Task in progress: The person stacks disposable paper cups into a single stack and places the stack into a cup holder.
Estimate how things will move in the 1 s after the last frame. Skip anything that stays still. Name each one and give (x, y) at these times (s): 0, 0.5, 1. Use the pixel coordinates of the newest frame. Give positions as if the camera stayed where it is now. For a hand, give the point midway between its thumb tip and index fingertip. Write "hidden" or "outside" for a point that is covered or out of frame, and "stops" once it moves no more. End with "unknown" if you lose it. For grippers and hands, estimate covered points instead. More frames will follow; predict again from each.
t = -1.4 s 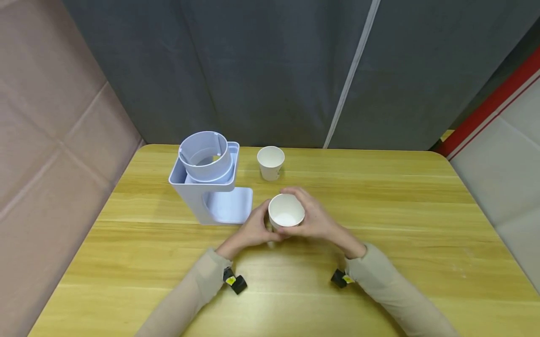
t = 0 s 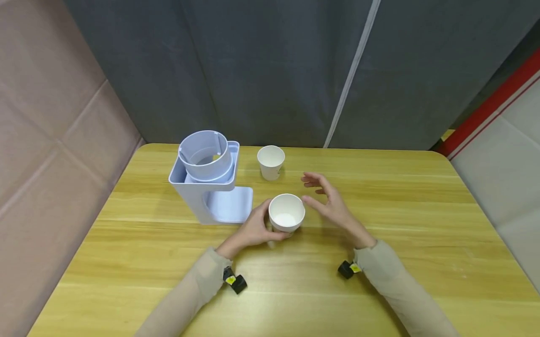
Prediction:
right hand: (305, 186) (304, 175) (293, 165)

